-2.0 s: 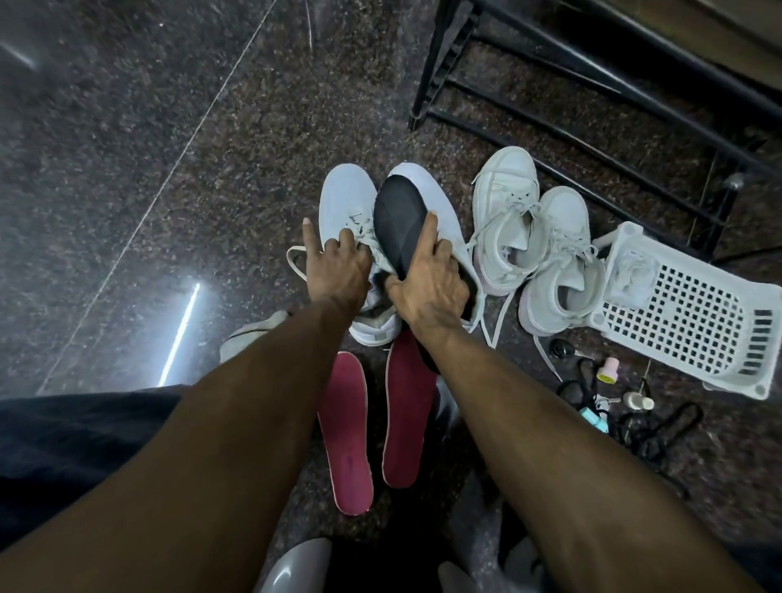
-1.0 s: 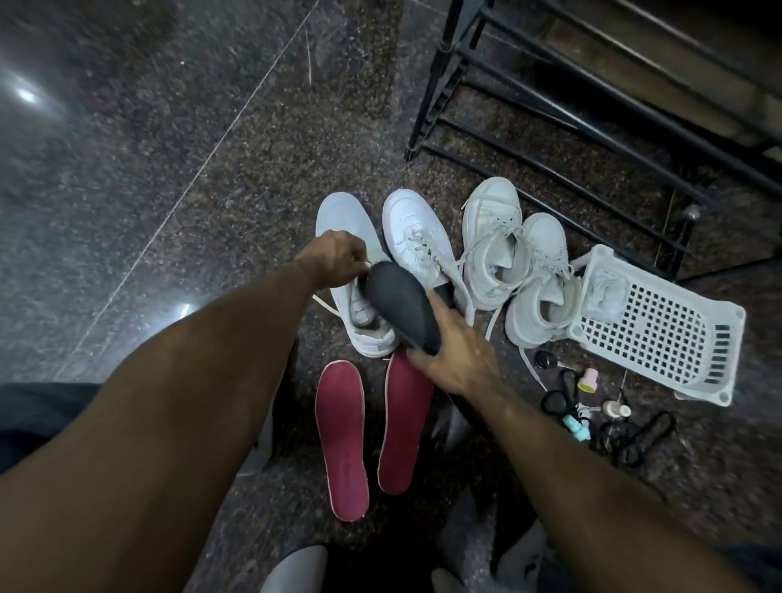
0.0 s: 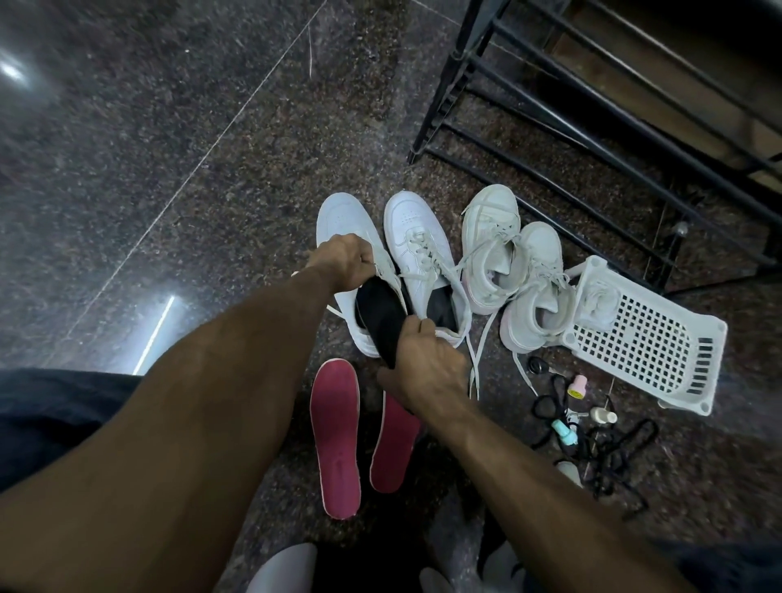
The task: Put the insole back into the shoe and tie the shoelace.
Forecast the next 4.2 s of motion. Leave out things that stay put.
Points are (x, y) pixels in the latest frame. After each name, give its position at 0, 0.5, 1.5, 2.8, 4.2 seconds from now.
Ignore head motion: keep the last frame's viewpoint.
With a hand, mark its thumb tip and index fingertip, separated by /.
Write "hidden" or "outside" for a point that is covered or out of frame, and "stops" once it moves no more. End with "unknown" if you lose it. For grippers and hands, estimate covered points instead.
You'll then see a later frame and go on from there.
black insole: (384, 318) (379, 310) (376, 305) (376, 301) hidden
bluish-white sneaker: (357, 269) (358, 268) (357, 268) (358, 268) (359, 234)
pink insole: (395, 434) (395, 434) (395, 434) (395, 434) (406, 414)
left hand: (365, 267)/(369, 272) (367, 267)/(369, 271) (366, 267)/(369, 272) (366, 267)/(371, 271) (387, 281)/(394, 274)
right hand: (382, 368)/(414, 326) (369, 342)/(406, 303) (399, 299)/(388, 314) (380, 340)/(387, 332) (392, 415)/(429, 411)

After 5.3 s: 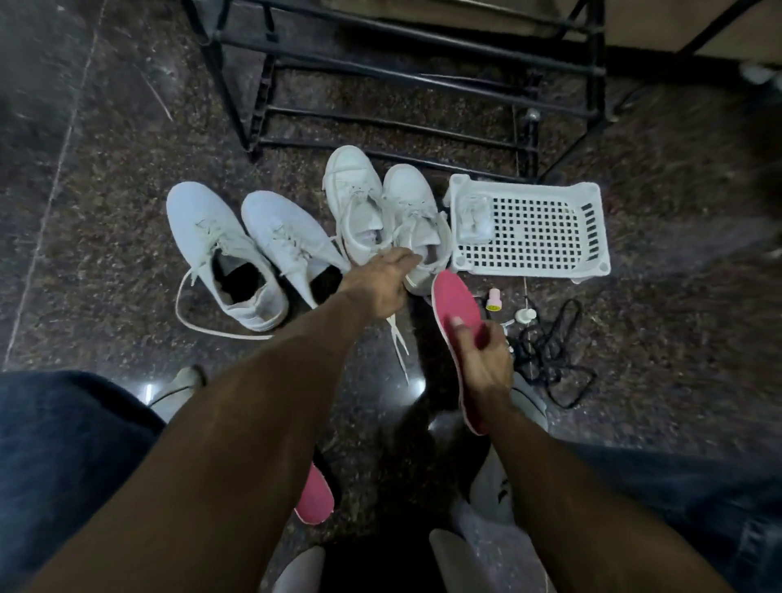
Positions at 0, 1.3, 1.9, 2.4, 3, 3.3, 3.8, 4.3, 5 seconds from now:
pink insole: (464, 342) (458, 327) (457, 327) (448, 356) (428, 346) (427, 338) (424, 347) (415, 339) (416, 333)
off-white sneaker: (417, 226) (418, 295) (413, 300) (413, 301) (413, 306) stops
left hand: (393, 289)/(416, 254) (414, 321)/(412, 297) (424, 298)/(410, 300) (420, 302)/(420, 299) (423, 313)/(420, 312) stops
right hand: (456, 319)/(474, 321) (438, 325)/(472, 325) (442, 325)/(469, 322) (450, 365)/(459, 354) (415, 371)/(454, 342) (412, 345)/(446, 337) (411, 366)/(444, 355) (407, 345)/(428, 328) (414, 352)/(419, 354)

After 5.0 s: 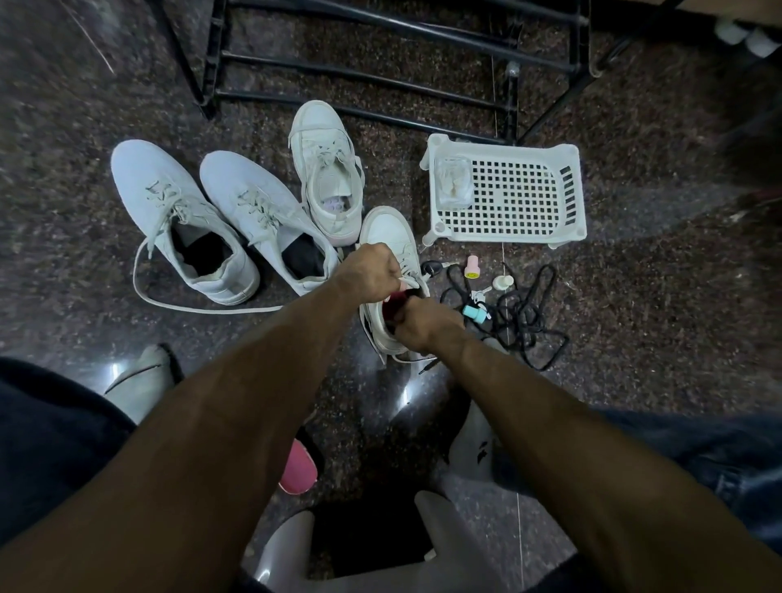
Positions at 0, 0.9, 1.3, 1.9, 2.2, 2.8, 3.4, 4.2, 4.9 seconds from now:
pink insole: (396, 303) (394, 307) (392, 308) (405, 233) stops
pink insole: (297, 467) (297, 467) (297, 467) (297, 467) (297, 467) (324, 379) (345, 326) (412, 211) (412, 221)
off-white sneaker: (392, 278) (394, 279) (393, 281) (400, 202) stops
off-white sneaker with toe cap: (328, 172) (328, 172) (328, 172) (328, 172) (328, 172) (328, 172) (328, 172) (328, 170) (335, 197)
left hand: (398, 285)/(397, 286) (397, 289)/(398, 290) (399, 290)/(400, 290) (274, 270)/(279, 273) (266, 287)/(274, 285) (296, 284)/(271, 262) (326, 289)/(312, 277) (341, 238)/(347, 202) (337, 264)/(344, 225)
right hand: (394, 322)/(399, 324) (398, 354)/(392, 341) (402, 350)/(403, 338) (296, 438)/(304, 424) (296, 438)/(302, 431) (367, 355)/(377, 361) (327, 347)/(364, 267) (392, 233)/(402, 232) (390, 240)/(402, 247)

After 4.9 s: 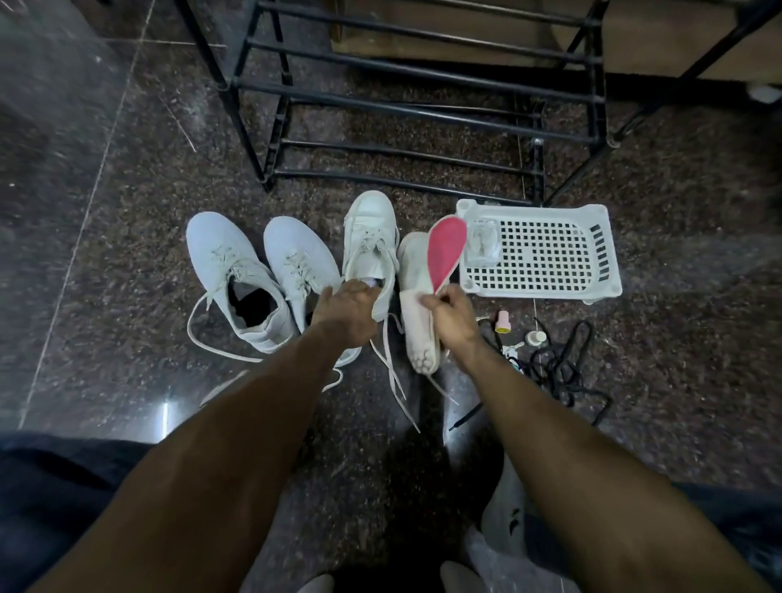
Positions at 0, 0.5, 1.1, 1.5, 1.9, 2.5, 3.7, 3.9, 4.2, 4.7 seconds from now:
pink insole: (434, 284) (469, 308) (443, 338) (450, 350) (432, 333) (434, 355) (400, 395) (394, 387) (388, 368) (383, 386)
off-white sneaker with toe cap: (370, 257) (386, 327) (385, 325) (386, 327) (384, 325) (390, 337) stops
left hand: (368, 319)/(377, 282) (389, 365)/(397, 362) (406, 364)/(406, 348) (389, 362)/(385, 334) (384, 344)/(376, 340) (392, 328)/(386, 332) (396, 337)/(396, 341) stops
right hand: (418, 297)/(429, 303) (442, 315)/(463, 314) (409, 341)/(443, 325) (430, 354)/(445, 311) (413, 355)/(422, 338) (435, 374)/(456, 342) (398, 403)/(442, 377) (408, 389)/(428, 377) (393, 361)/(409, 359) (396, 396)/(403, 365)

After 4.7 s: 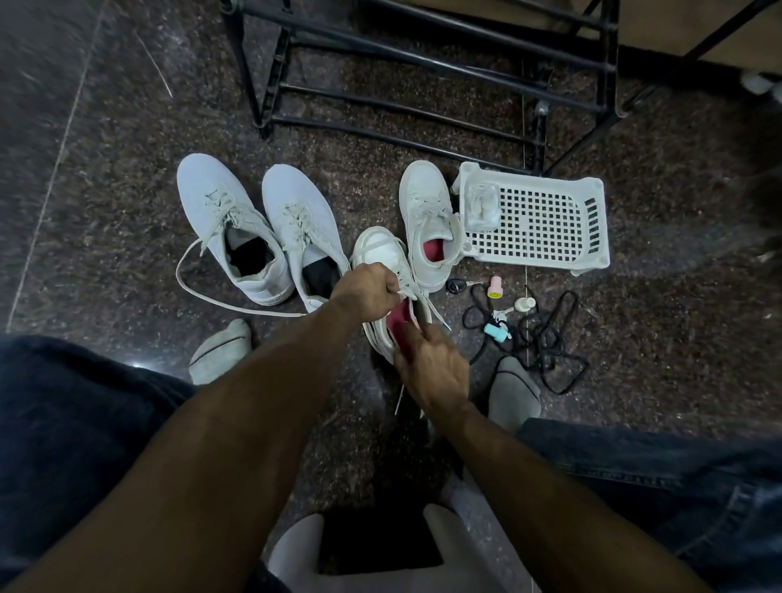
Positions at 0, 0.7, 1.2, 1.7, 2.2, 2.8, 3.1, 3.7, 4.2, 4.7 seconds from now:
pink insole: (400, 324) (403, 313) (406, 319) (407, 312) (412, 340) (423, 446) stops
off-white sneaker with toe cap: (389, 295) (387, 293) (387, 293) (390, 291) (397, 313) (400, 364) stops
white shoelace: (408, 289) (408, 289) (408, 289) (408, 289) (408, 289) (419, 365) (434, 380) (448, 400) (434, 392) (449, 385)
left hand: (395, 296)/(398, 297) (398, 295)/(396, 299) (400, 293)/(400, 295) (399, 294)/(400, 293) (397, 318)/(401, 308) (368, 350)/(359, 367) (355, 343)/(342, 345) (382, 290)/(371, 302) (389, 301)/(399, 309) (397, 284)/(400, 282)
right hand: (395, 348)/(402, 320) (409, 324)/(409, 309) (413, 336)/(414, 327) (408, 355)/(406, 344) (397, 374)/(395, 362) (427, 359)/(416, 347) (457, 351)/(451, 354) (454, 311)/(467, 329) (449, 307)/(456, 327) (441, 321)/(441, 337)

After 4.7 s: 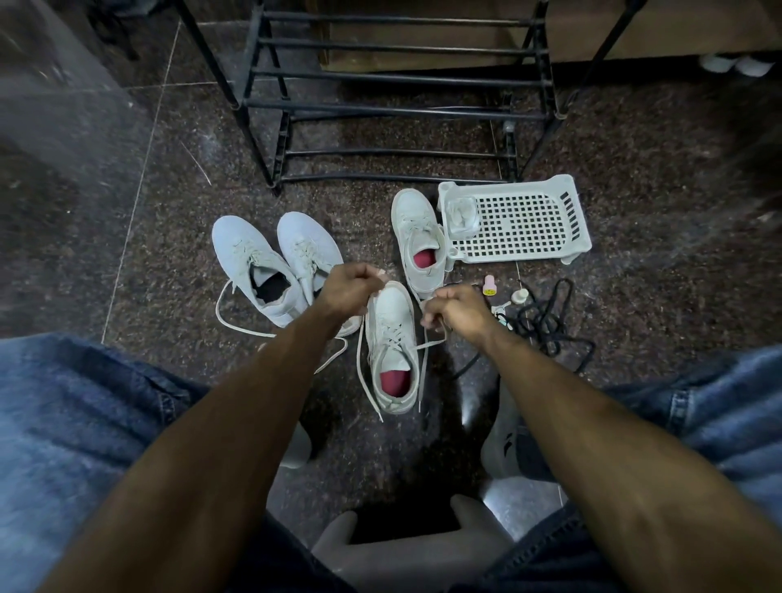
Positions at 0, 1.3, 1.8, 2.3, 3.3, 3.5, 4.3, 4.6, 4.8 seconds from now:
white shoelace: (397, 328) (390, 306) (385, 252) (381, 230) (394, 287) (389, 333) (387, 337) (385, 332) (387, 324)
left hand: (383, 284)/(385, 282) (410, 231)/(414, 246) (398, 193)/(410, 206) (390, 183)/(407, 186) (348, 296)/(347, 298) (288, 334)/(286, 330) (352, 340)/(356, 353) (352, 295)/(362, 297) (365, 303)/(361, 296)
right hand: (426, 311)/(426, 322) (416, 293)/(411, 298) (401, 255)/(405, 257) (382, 247)/(396, 267) (447, 274)/(462, 286) (509, 289)/(519, 287) (428, 343)/(434, 352) (431, 347)/(431, 351) (427, 305)/(428, 310)

